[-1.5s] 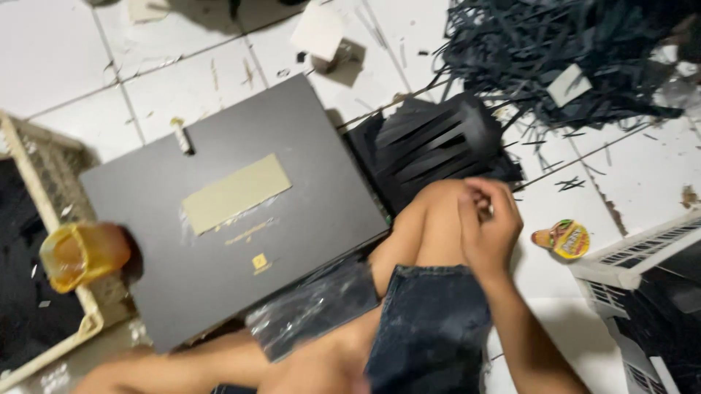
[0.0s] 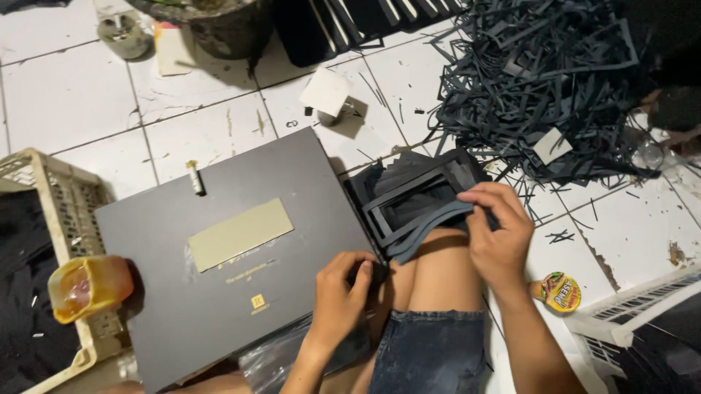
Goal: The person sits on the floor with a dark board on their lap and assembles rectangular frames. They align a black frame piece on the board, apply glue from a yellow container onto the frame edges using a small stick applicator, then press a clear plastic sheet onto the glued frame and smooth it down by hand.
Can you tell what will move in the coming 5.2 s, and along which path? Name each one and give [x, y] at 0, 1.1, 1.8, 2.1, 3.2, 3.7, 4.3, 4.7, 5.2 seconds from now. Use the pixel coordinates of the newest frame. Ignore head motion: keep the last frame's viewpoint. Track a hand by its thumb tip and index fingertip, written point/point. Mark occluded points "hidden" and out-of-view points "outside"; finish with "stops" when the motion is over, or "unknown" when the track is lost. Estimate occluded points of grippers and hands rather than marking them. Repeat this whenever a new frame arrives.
blue-black rectangular frame piece: [425, 228] [253, 294] [260, 285] [240, 288] [226, 240] [233, 236] stops
blue-black rectangular frame piece: [427, 233] [260, 303] [268, 301] [250, 306] stops
left hand: [368, 266]/[372, 261] [210, 340]/[188, 317] [217, 327]/[207, 325] [193, 324]/[177, 307] [170, 278]/[156, 270] [202, 280]/[188, 260] stops
right hand: [473, 213]/[462, 199] [349, 285]/[323, 282] [315, 268]/[317, 264] [299, 260]/[298, 249] [283, 222]/[292, 187] [290, 231]/[286, 217] [289, 236]/[284, 228] stops

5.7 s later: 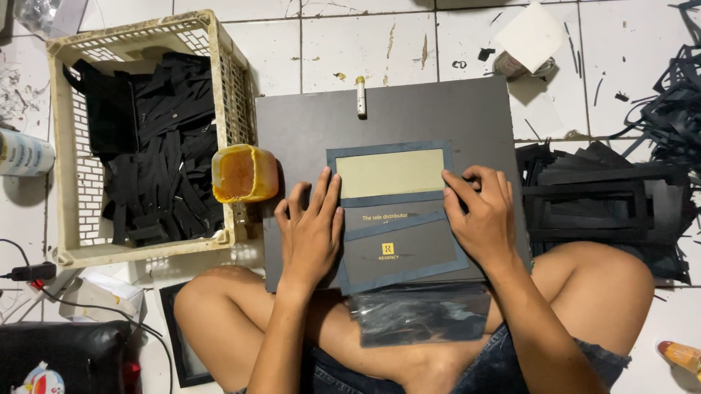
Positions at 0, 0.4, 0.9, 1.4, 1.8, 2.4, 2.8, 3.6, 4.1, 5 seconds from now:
small white glue applicator stick: [360, 96] [360, 96] [360, 96] [360, 96] [360, 96] [360, 96] [360, 96] [335, 72] [209, 171] [213, 173]
left hand: [339, 208]/[339, 175] [334, 204]/[330, 172] [338, 264]/[330, 236] [336, 251]/[336, 225] [333, 249]/[332, 222] [332, 247]/[332, 220] [330, 245]/[328, 218] [325, 244]/[324, 228] [319, 245]/[314, 228] [320, 247]/[318, 228]
right hand: [446, 187]/[443, 174] [445, 187]/[445, 172] [454, 236]/[449, 217] [452, 243]/[450, 218] [455, 241]/[451, 217] [458, 237]/[454, 217] [467, 218]/[461, 207] [341, 82]/[348, 83] [231, 172]/[224, 161] [228, 162]/[233, 156]

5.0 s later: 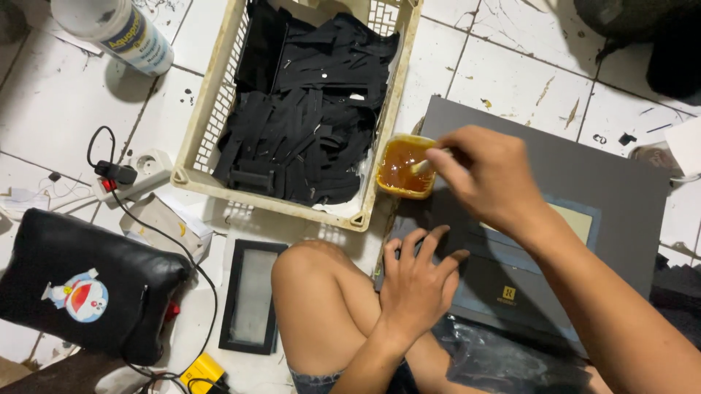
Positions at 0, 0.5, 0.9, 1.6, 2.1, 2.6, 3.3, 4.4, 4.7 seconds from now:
small white glue applicator stick: [430, 162] [460, 189] [562, 247] [580, 290] [613, 306] [550, 288] [498, 264] [547, 279] [523, 274]
left hand: [454, 271]/[462, 253] [454, 270]/[463, 252] [452, 270]/[460, 251] [460, 267]/[469, 254] [466, 270]/[474, 255] [461, 249]/[462, 243] [462, 249]/[450, 244] [469, 250]/[454, 246] [470, 251]/[455, 246]
right hand: [434, 155]/[439, 151] [472, 186]/[472, 183] [585, 231]/[560, 242] [599, 298]/[587, 280] [630, 315]/[619, 301] [555, 295]/[555, 281] [499, 268]/[498, 261] [538, 285]/[538, 279] [521, 283]/[517, 276]

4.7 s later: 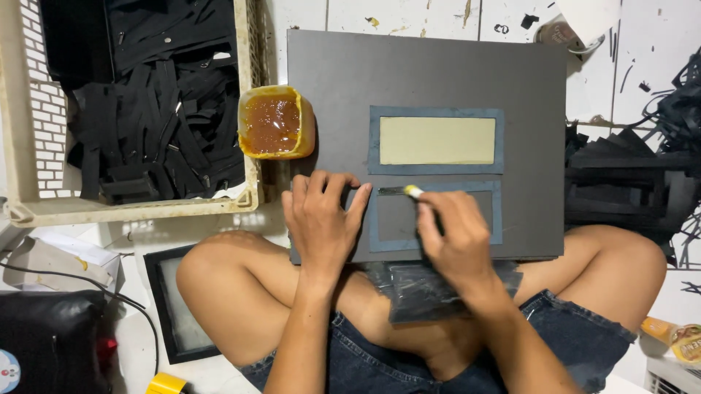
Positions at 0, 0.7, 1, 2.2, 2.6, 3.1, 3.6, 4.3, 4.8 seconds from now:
small white glue applicator stick: [422, 196] [451, 194] [454, 195] [298, 121] [285, 116] [416, 140] [495, 203] [475, 198] [499, 201]
left hand: [372, 187]/[354, 188] [374, 187]/[358, 187] [374, 187]/[357, 188] [367, 187]/[348, 182] [363, 179]/[343, 179] [365, 187]/[351, 184] [373, 193]/[358, 190] stops
right hand: [430, 203]/[424, 198] [456, 203]/[453, 194] [464, 205]/[459, 198] [301, 125]/[296, 111] [282, 110]/[285, 103] [435, 126]/[427, 124] [500, 211]/[500, 199] [473, 204]/[472, 196] [495, 208]/[495, 200]

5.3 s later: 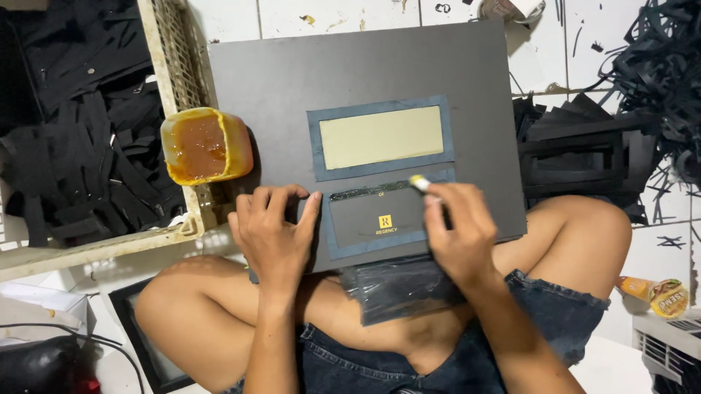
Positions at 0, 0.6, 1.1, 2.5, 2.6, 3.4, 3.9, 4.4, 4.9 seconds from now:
small white glue applicator stick: [427, 188] [417, 190] [395, 192] [464, 179] [455, 178] [467, 180] [461, 181] [510, 163] [268, 147]
right hand: [431, 196]/[426, 190] [428, 195]/[424, 188] [404, 196]/[399, 189] [465, 186]/[458, 181] [456, 189]/[449, 182] [472, 187]/[462, 185] [470, 185]/[458, 183] [517, 176]/[516, 160] [282, 159]/[274, 140]

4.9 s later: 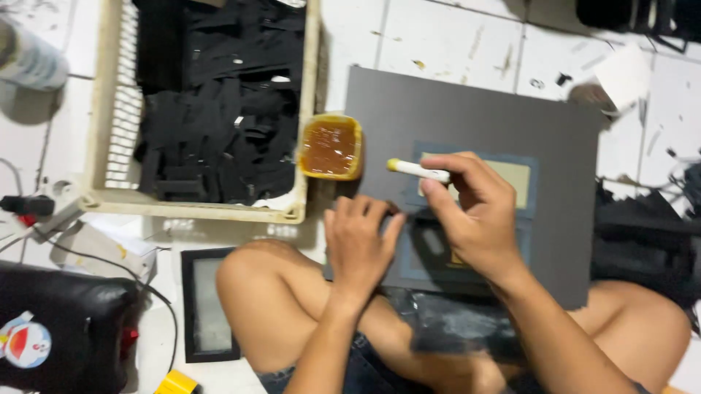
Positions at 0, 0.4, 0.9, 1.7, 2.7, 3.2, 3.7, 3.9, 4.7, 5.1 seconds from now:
small white glue applicator stick: [417, 170] [338, 152] [396, 187] [600, 252] [567, 266] [562, 257] [561, 268] [556, 252] [558, 270] [555, 296]
left hand: [405, 220]/[392, 216] [401, 220]/[385, 212] [401, 216]/[384, 215] [405, 216]/[395, 214] [484, 228]/[483, 217] [526, 232]/[521, 219] [522, 230]/[517, 219] stops
right hand: [425, 183]/[425, 166] [332, 152]/[337, 141] [402, 183]/[399, 180] [621, 259]/[614, 249] [577, 269]/[572, 264] [567, 258]/[566, 253] [559, 261]/[558, 263] [560, 254]/[555, 251] [562, 268]/[559, 269] [556, 288]/[554, 291]

